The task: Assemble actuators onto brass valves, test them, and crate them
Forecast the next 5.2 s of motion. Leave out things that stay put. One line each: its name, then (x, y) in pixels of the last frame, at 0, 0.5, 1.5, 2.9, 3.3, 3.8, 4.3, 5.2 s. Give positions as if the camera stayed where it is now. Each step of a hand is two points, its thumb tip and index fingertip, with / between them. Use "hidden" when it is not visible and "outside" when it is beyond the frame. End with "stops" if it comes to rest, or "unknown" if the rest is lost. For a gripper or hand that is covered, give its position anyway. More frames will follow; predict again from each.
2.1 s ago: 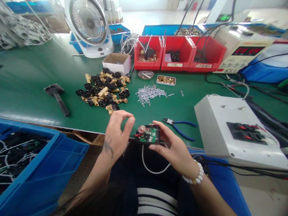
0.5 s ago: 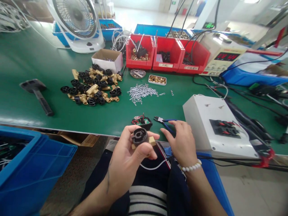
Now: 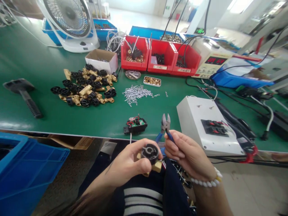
brass valve with black collar: (151, 157) (136, 141) (80, 146) (72, 142) (67, 143) (67, 145) (66, 146) (70, 154)
blue-handled cutting pliers: (166, 132) (191, 161) (125, 155) (117, 156) (115, 156) (114, 157) (113, 158) (110, 154)
left hand: (153, 160)/(159, 155) (150, 148)/(146, 128) (119, 156)/(99, 126) (112, 151)/(92, 127) (110, 151)/(92, 125) (110, 154)/(94, 128) (110, 156)/(95, 129) (105, 153)/(97, 141)
right hand: (170, 132)/(168, 141) (199, 158)/(165, 158) (122, 142)/(119, 175) (115, 139)/(109, 168) (116, 139)/(109, 173) (112, 142)/(108, 173) (112, 143)/(107, 176) (104, 148)/(106, 179)

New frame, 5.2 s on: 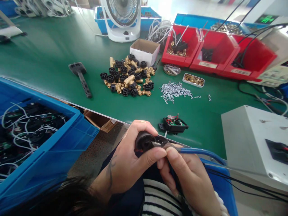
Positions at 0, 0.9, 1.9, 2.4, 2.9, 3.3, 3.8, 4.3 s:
brass valve with black collar: (145, 142) (139, 143) (139, 139) (148, 147) (149, 134) (149, 133) (146, 141) (142, 144)
blue-handled cutting pliers: (178, 154) (174, 151) (176, 146) (175, 142) (185, 147) (178, 155) (177, 157) (173, 158)
left hand: (159, 148)/(156, 135) (160, 148)/(151, 138) (153, 150)/(141, 130) (157, 165)/(156, 137) (147, 135)/(152, 121) (159, 143)/(154, 121) (167, 152)/(155, 127) (163, 150)/(148, 130)
right hand: (167, 144)/(158, 173) (160, 144)/(157, 173) (173, 132)/(159, 156) (156, 139)/(158, 147) (183, 133)/(165, 142) (171, 141)/(162, 167) (167, 144)/(162, 176) (166, 143)/(162, 178)

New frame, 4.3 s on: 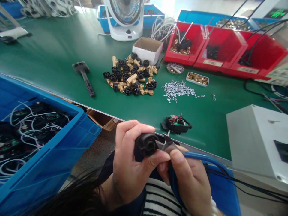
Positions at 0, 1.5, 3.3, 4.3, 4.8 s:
brass valve with black collar: (146, 143) (134, 142) (146, 139) (141, 139) (149, 139)
blue-handled cutting pliers: (177, 157) (167, 151) (203, 126) stops
left hand: (167, 150)/(152, 129) (154, 147)/(146, 136) (164, 147)/(156, 126) (155, 144)/(148, 126) (156, 139)/(153, 126)
right hand: (170, 142)/(165, 177) (155, 138)/(155, 171) (216, 117)/(207, 119) (155, 139)/(152, 135) (162, 136)/(157, 139)

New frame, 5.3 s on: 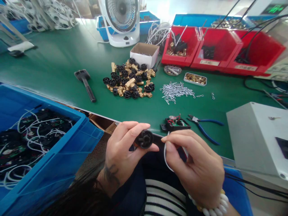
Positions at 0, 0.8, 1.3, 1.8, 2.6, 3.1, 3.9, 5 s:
black actuator with circuit board and white cable: (176, 124) (176, 124) (175, 116) (194, 123) (193, 130) (185, 130) (205, 135) (168, 122)
brass valve with black collar: (144, 139) (207, 155) (191, 149) (193, 152) (197, 156) (190, 152) (213, 167) (173, 136)
left hand: (157, 144)/(148, 127) (178, 125)/(175, 111) (169, 113)/(176, 102) (186, 131)/(193, 102) (199, 140)/(190, 108) (188, 135)/(183, 113) (207, 170)/(198, 130) (173, 139)/(164, 117)
right hand: (167, 139)/(162, 146) (195, 164)/(206, 142) (200, 154)/(188, 138) (201, 157)/(187, 140) (201, 157)/(184, 140) (193, 154)/(183, 138) (251, 132)/(215, 116) unknown

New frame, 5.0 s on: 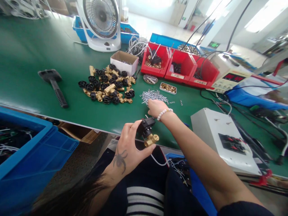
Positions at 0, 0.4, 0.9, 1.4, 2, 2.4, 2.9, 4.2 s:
black actuator with circuit board and white cable: (147, 125) (143, 125) (154, 133) (154, 132) (149, 125) stops
brass valve with black collar: (151, 139) (149, 138) (163, 152) (161, 153) (153, 136) (152, 136) (153, 137) (152, 139)
small metal retaining clip: hidden (157, 115) (160, 138) (157, 140) (152, 127) (150, 127) (150, 128) (151, 129)
left hand: (151, 142)/(143, 121) (151, 142)/(141, 120) (164, 154)/(151, 125) (164, 156)/(154, 126) (155, 139)/(147, 118) (155, 139)/(146, 117) (154, 141)/(148, 119) (155, 143)/(149, 119)

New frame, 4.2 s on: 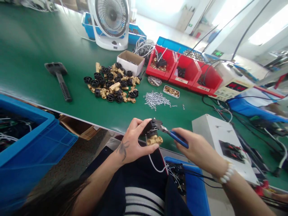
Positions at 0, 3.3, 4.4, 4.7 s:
blue-handled cutting pliers: (172, 134) (173, 132) (181, 133) (174, 136)
right hand: (187, 130)/(189, 125) (173, 135)/(174, 131) (182, 134)/(179, 132) (175, 138)/(172, 137)

